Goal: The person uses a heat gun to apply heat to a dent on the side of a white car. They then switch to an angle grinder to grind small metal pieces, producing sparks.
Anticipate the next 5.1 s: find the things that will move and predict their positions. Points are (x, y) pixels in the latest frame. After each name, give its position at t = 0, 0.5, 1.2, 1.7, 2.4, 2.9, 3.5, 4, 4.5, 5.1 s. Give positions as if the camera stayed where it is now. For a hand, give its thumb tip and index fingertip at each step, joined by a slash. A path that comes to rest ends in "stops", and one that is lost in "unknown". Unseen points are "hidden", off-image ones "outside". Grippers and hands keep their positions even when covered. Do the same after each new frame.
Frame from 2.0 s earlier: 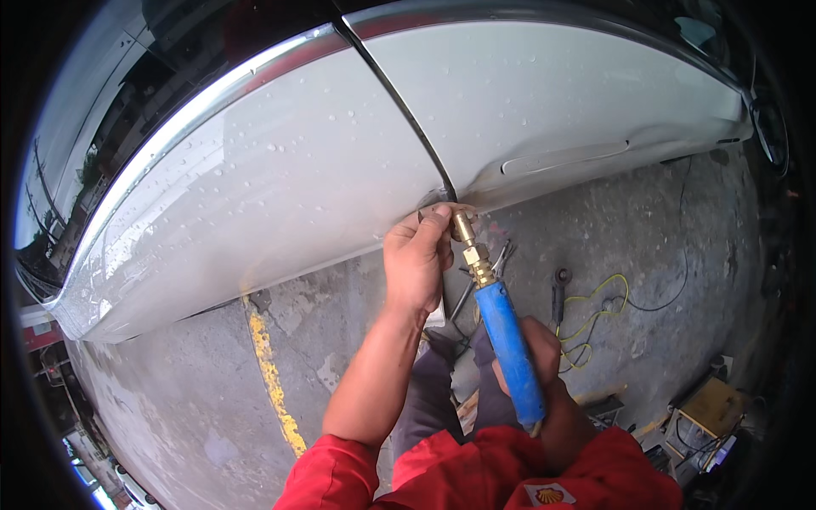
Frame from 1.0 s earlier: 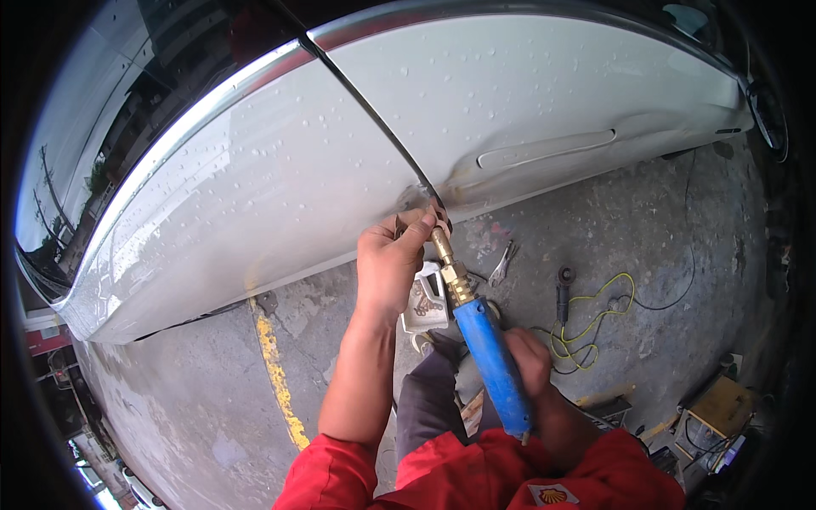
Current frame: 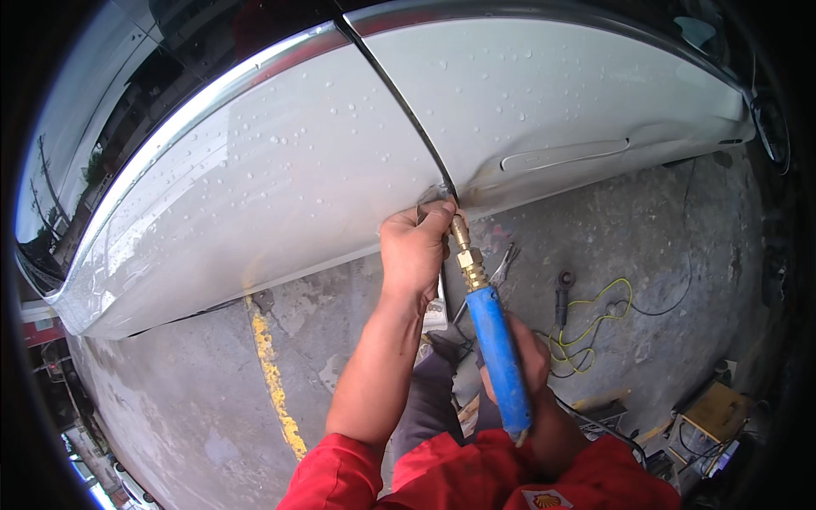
blue welding gun with brass tip: (495, 339) (496, 341) (503, 384) (488, 384) (498, 387) (502, 366) (500, 333) stops
small copper pull tabs: (435, 208) (430, 218) (420, 277) (413, 280) (413, 269) (406, 252) (408, 223) (408, 223) stops
left hand: (447, 204)/(458, 214) (442, 211)/(453, 217) (401, 256)/(411, 240) (412, 264)/(420, 255) (433, 263)/(430, 258) (432, 245)/(427, 230) (445, 199)/(445, 207) (442, 197)/(443, 206) (441, 203)/(445, 207) (440, 207)/(437, 220)
right hand: (491, 352)/(500, 323) (494, 354)/(501, 329) (500, 395)/(503, 387) (495, 389)/(495, 371) (502, 391)/(505, 374) (507, 368)/(512, 356) (503, 352)/(510, 336) (500, 349)/(509, 334) (501, 340)/(507, 325) (504, 344)/(508, 313)

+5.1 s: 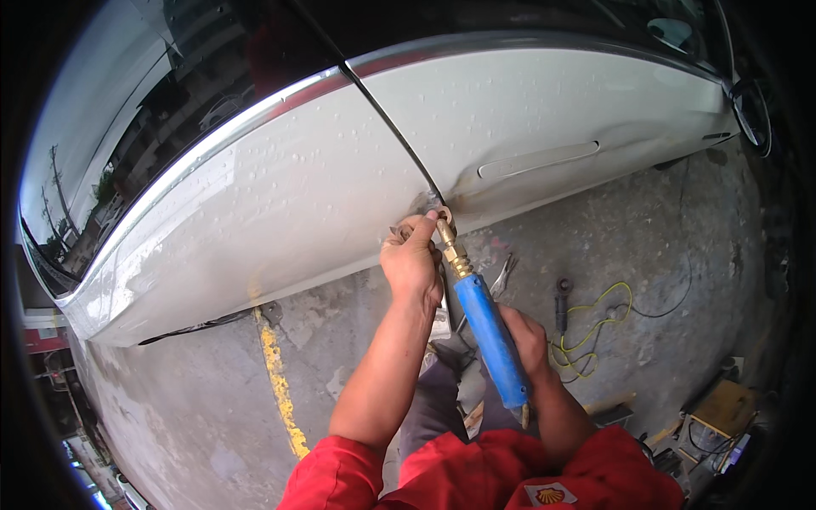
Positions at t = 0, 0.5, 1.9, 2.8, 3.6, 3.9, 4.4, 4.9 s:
blue welding gun with brass tip: (486, 325) (504, 390) (456, 330) (463, 330) (467, 330) (466, 328) (468, 326) (495, 313)
small copper pull tabs: (403, 233) (416, 298) (398, 310) (393, 315) (393, 322) (392, 322) (401, 324) (421, 285)
left hand: (430, 213)/(427, 225) (396, 283)/(413, 271) (387, 313)/(397, 303) (377, 317)/(393, 307) (376, 326)/(393, 317) (376, 324)/(393, 316) (389, 324)/(405, 319) (419, 290)/(430, 277)
right hand: (492, 333)/(493, 304) (504, 392)/(505, 377) (461, 325)/(458, 318) (467, 327)/(463, 323) (469, 329)/(465, 325) (468, 328)/(464, 324) (471, 332)/(466, 326) (491, 330)/(483, 320)

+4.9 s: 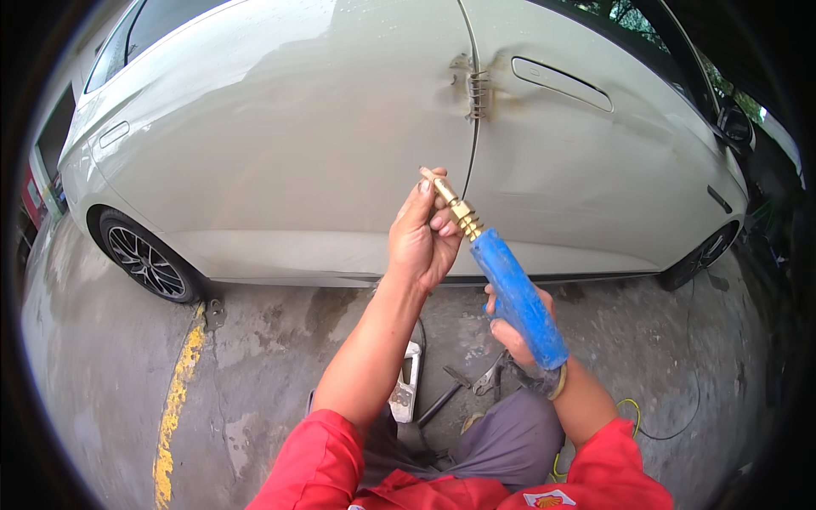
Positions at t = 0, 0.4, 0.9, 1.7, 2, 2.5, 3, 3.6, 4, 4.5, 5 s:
blue welding gun with brass tip: (511, 286) (517, 305) (510, 310) (532, 373) (535, 377) (545, 322) (539, 218) (550, 209) (550, 201) (563, 202) (559, 204)
small copper pull tabs: (427, 176) (416, 205) (424, 234) (437, 284) (454, 278) (477, 213) (471, 128) (482, 123) stops
left hand: (423, 181)/(441, 170) (401, 200)/(420, 194) (367, 340)/(362, 341) (421, 268)/(431, 268) (439, 258)/(443, 257) (476, 209)/(485, 213) (468, 123)/(481, 127) stops
right hand: (500, 322)/(493, 297) (514, 333)/(507, 310) (506, 330)/(506, 311) (534, 374)/(535, 362) (534, 374)/(540, 370) (538, 349)/(536, 326) (520, 253)/(515, 224) (529, 248)/(529, 208) (533, 246)/(528, 196) (540, 245)/(540, 195) (535, 249)/(536, 197)

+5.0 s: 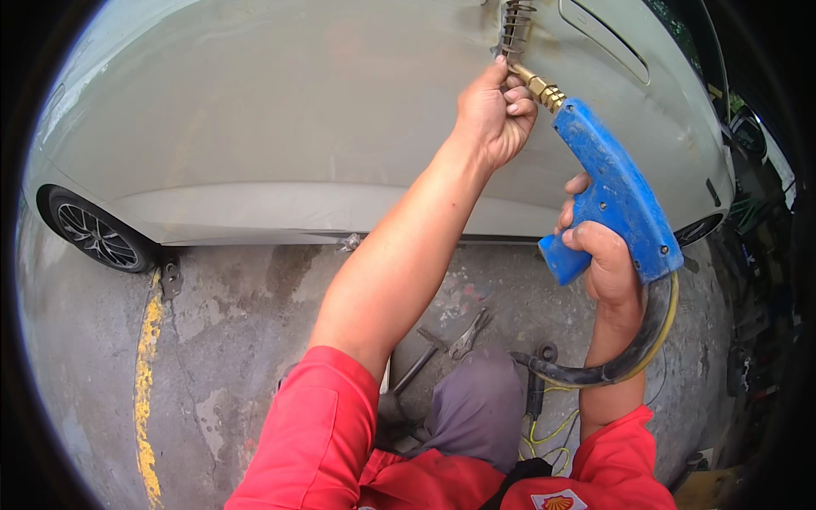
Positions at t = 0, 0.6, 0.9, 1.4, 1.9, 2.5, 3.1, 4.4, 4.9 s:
blue welding gun with brass tip: (611, 185) (608, 182) (603, 180) (603, 180) (603, 177) (601, 180) (622, 236) (716, 334) (715, 340)
small copper pull tabs: (507, 64) (512, 60) (509, 58) (510, 58) (502, 59) (499, 58) (508, 67) (496, 63) (513, 229)
left hand: (495, 57)/(510, 69) (501, 56)/(530, 59) (499, 54)/(529, 59) (496, 51)/(529, 58) (494, 53)/(526, 58) (491, 54)/(519, 59) (498, 56)/(525, 67) (492, 66)/(501, 75) (519, 135)/(524, 164)
right hand: (577, 235)/(579, 167) (571, 233)/(574, 170) (569, 232)/(571, 169) (569, 226)/(572, 162) (563, 211)/(563, 175) (557, 216)/(558, 182) (564, 271)/(569, 224) (578, 346)/(589, 315) (566, 354)/(576, 341)

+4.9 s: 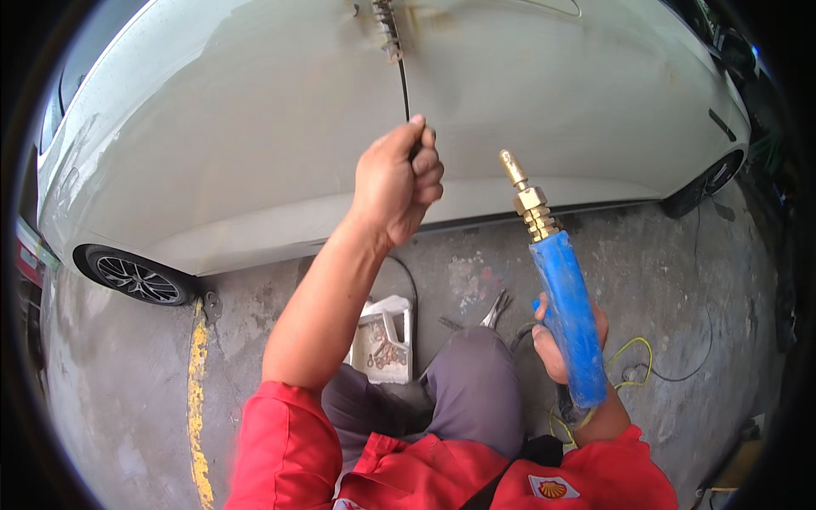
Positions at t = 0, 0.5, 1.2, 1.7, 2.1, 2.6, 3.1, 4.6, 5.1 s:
blue welding gun with brass tip: (565, 303) (507, 424) (543, 447) (522, 456) stops
black angle grinder with yellow cord: (567, 358) (567, 358) (567, 358) (567, 358) (569, 346) (588, 327) (495, 255) (582, 321) (552, 324)
white cut-open plastic jug: (383, 340) (383, 340) (383, 340) (383, 340) (383, 340) (383, 340) (383, 340) (392, 344) (352, 319)
small copper pull tabs: (438, 206) (473, 356) hidden hidden hidden hidden hidden hidden hidden
left hand: (418, 117)/(426, 143) (472, 340)/(487, 342) (530, 393)/(526, 382) (516, 506)/(522, 504) (523, 505)/(531, 503) (523, 470)/(524, 463) (383, 328)/(375, 291) (367, 344)/(368, 346) (350, 343)/(322, 337)
right hand: (537, 327)/(546, 311) (529, 418)/(529, 408) (558, 447)/(559, 440) (535, 459)/(530, 451) (564, 350)/(576, 347) (573, 332)/(586, 318) (500, 274)/(464, 198) (595, 301)/(580, 296) (566, 301)/(548, 293)

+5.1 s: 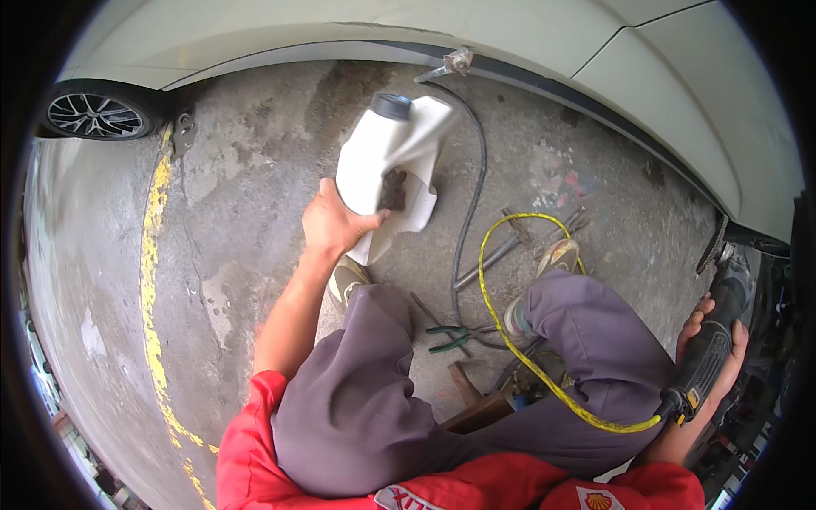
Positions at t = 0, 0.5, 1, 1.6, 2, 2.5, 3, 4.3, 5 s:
black angle grinder with yellow cord: (711, 338) (711, 333) (708, 336) (705, 337) (679, 327) (659, 490) outside hidden outside
white cut-open plastic jug: (389, 176) (429, 238) (430, 228) (294, 159) (298, 199) (295, 206) stops
left hand: (384, 216)/(338, 196) (386, 252)/(388, 239) (386, 248)/(398, 235) (293, 189)/(291, 200) (289, 233)/(307, 250) (172, 309)/(170, 268) (349, 502)/(332, 504) (471, 428)/(467, 360) (480, 403)/(485, 362)
right hand: (735, 323)/(710, 290) (734, 322)/(708, 286) (733, 323)/(704, 288) (731, 328)/(704, 289) (697, 333)/(676, 292) (644, 372)/(615, 337) (552, 462)/(571, 421) (522, 282)/(498, 274) (552, 282)/(532, 273)

